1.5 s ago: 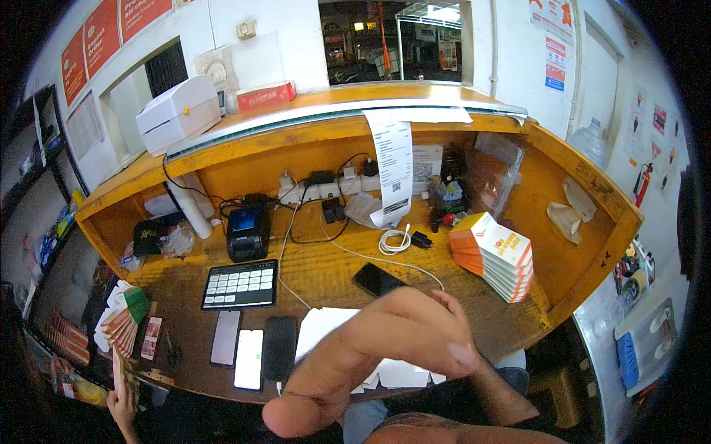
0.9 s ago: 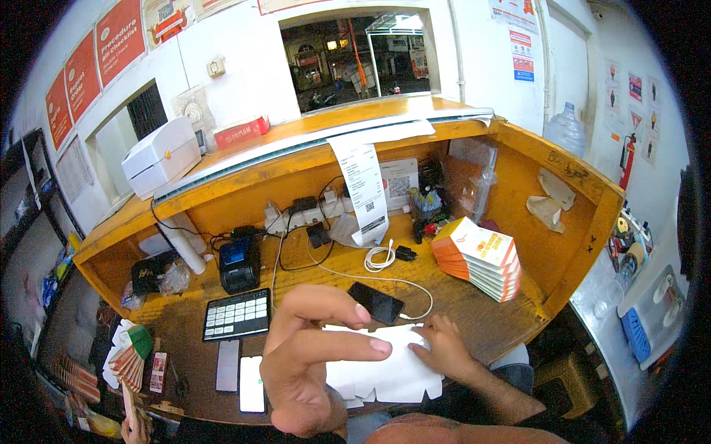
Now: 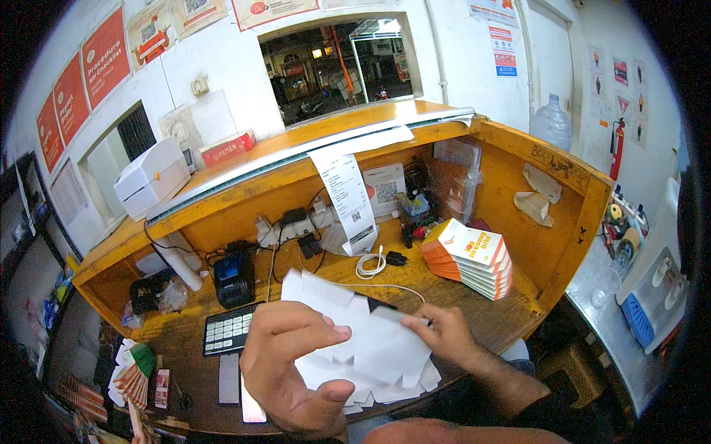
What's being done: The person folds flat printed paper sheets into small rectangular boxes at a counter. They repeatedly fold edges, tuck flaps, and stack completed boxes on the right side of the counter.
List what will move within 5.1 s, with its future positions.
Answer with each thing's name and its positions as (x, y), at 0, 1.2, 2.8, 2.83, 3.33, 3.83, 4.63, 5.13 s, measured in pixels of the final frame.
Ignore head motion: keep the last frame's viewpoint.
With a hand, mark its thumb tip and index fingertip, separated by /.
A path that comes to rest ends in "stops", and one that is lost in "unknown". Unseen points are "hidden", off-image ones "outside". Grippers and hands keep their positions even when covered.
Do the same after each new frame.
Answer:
printed paper box sheet: (351, 334) (235, 227) (272, 186) (269, 194) (227, 240) (244, 274) (238, 254) (225, 258)
left hand: (365, 395)/(331, 324) (270, 289)/(240, 258) (341, 284)/(333, 283) (341, 281)/(334, 282) (318, 270)/(310, 257) (316, 281)/(292, 254) (337, 260)/(334, 258) (335, 263)/(320, 241)
right hand: (405, 324)/(414, 324) (360, 298)/(344, 278) (362, 251)/(357, 243) (361, 254)/(355, 239) (355, 274)/(348, 240) (350, 278)/(347, 246) (361, 247)/(355, 244) (359, 247)/(355, 238)

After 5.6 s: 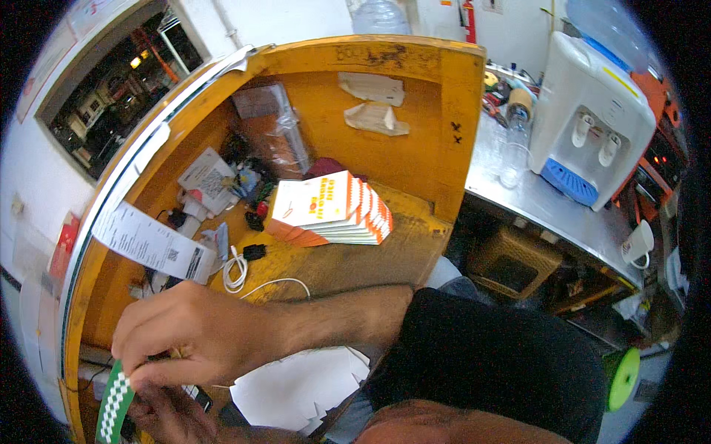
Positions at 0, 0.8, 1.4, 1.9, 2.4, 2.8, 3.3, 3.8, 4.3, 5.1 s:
printed paper box sheet: (113, 402) (119, 420) (144, 387) (143, 380) (133, 367) (185, 385) (175, 371) (186, 378) (191, 372) (175, 360)
left hand: (137, 379)/(126, 360) (128, 384)/(121, 362) (108, 406)/(106, 391) (135, 418)/(102, 355) (131, 380)/(98, 373) (135, 369)/(125, 363) (141, 347)/(121, 343) (128, 358)/(124, 348) (151, 339)/(140, 338) (154, 344)/(146, 345)
right hand: (149, 390)/(144, 372) (170, 423)/(136, 407) (178, 377)/(144, 370) (166, 342)/(137, 346) (165, 326)/(147, 317) (159, 318)/(152, 307) (155, 337)/(146, 326) (153, 312)/(148, 304) (153, 320)/(144, 310) (150, 335)/(147, 331)

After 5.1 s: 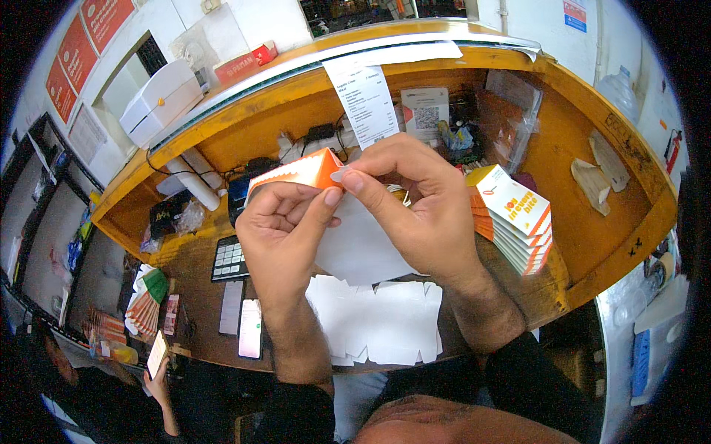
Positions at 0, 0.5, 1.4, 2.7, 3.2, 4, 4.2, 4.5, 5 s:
printed paper box sheet: (344, 222) (341, 200) (301, 207) (305, 217) (276, 194) (278, 174) (275, 181) (260, 185) (259, 198)
left hand: (331, 193)/(318, 187) (324, 190)/(315, 180) (324, 219)/(308, 180) (191, 211)/(214, 166) (174, 222)/(186, 173) (288, 192)/(272, 176) (310, 189)/(283, 171) (306, 189)/(290, 162) (299, 199)/(298, 170)
right hand: (353, 183)/(349, 178) (354, 192)/(355, 182) (343, 241)/(348, 217) (348, 305)/(321, 213) (318, 288)/(302, 240) (362, 186)/(367, 169) (356, 184)/(362, 172) (347, 189)/(350, 179) (347, 195)/(352, 184)

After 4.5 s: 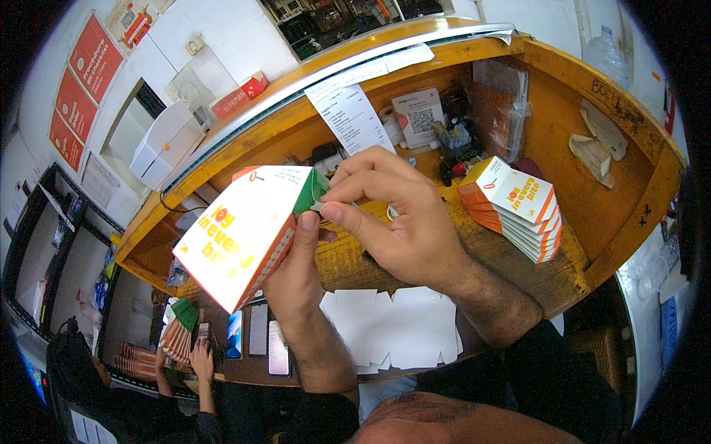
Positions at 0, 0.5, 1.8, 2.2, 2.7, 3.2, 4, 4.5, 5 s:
printed paper box sheet: (261, 216) (262, 228) (267, 242) (267, 246) (255, 193) (261, 195) (302, 131) (333, 222) (288, 181)
left hand: (305, 214)/(289, 190) (300, 223)/(297, 196) (294, 242)/(252, 218) (287, 257)/(252, 209) (295, 244)/(280, 211) (303, 256)/(295, 186) (342, 214)/(337, 204) (321, 210)/(325, 212) (371, 244)/(360, 228)
right hand: (335, 211)/(338, 201) (336, 216)/(339, 206) (336, 246)/(332, 227) (328, 267)/(328, 241) (338, 241)/(334, 222) (337, 234)/(331, 169) (381, 161)/(372, 150) (348, 200)/(353, 189) (351, 185)/(354, 148)

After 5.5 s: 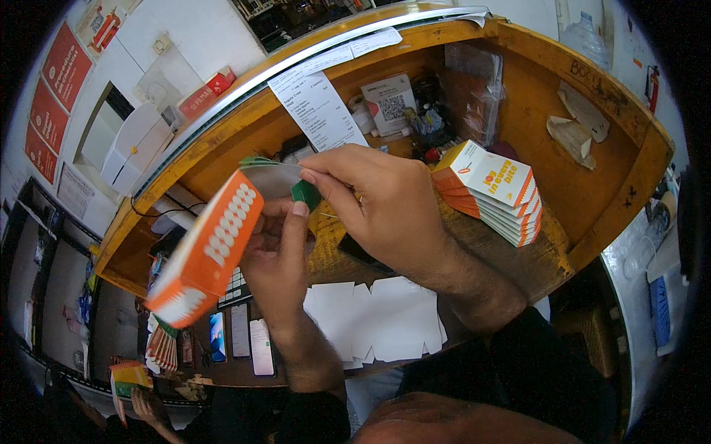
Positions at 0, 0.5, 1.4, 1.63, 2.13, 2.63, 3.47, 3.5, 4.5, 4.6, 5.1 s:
printed paper box sheet: (247, 205) (344, 234) (322, 199) (295, 183) (281, 162) (242, 224) (247, 210) (250, 208) (260, 205) (256, 206) (254, 220)
left hand: (300, 206)/(296, 204) (310, 202)/(301, 195) (313, 258)/(306, 243) (323, 267)/(320, 248) (276, 230)/(274, 237) (289, 212)/(281, 204) (299, 215)/(299, 208) (301, 213)/(301, 206) (310, 203)/(308, 186) (310, 203)/(306, 187) (299, 211)/(283, 175)
right hand: (319, 181)/(316, 166) (316, 182)/(326, 159) (329, 211)/(362, 217) (320, 212)/(345, 208) (321, 212)/(326, 201) (311, 212)/(300, 191) (325, 185)/(329, 177) (326, 183)/(331, 176) (321, 186)/(331, 178) (320, 188)/(329, 181) (308, 203)/(309, 191)

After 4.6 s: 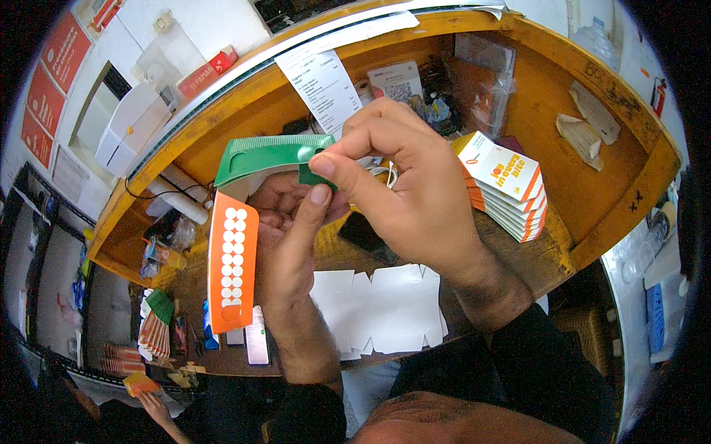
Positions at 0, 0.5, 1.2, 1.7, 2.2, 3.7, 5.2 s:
printed paper box sheet: (258, 186) (256, 202) (231, 169) (258, 208) (246, 172) (257, 162) (274, 211)
left hand: (317, 185)/(312, 169) (306, 193)/(290, 154) (272, 209)/(242, 166) (159, 245)/(191, 172) (247, 203)/(224, 176) (287, 191)/(269, 183) (283, 214)/(263, 179)
right hand: (330, 169)/(340, 162) (317, 184)/(318, 172) (321, 208)/(309, 139) (349, 177)/(312, 155) (327, 185)/(309, 165) (317, 192)/(314, 175) (318, 217)/(311, 195)

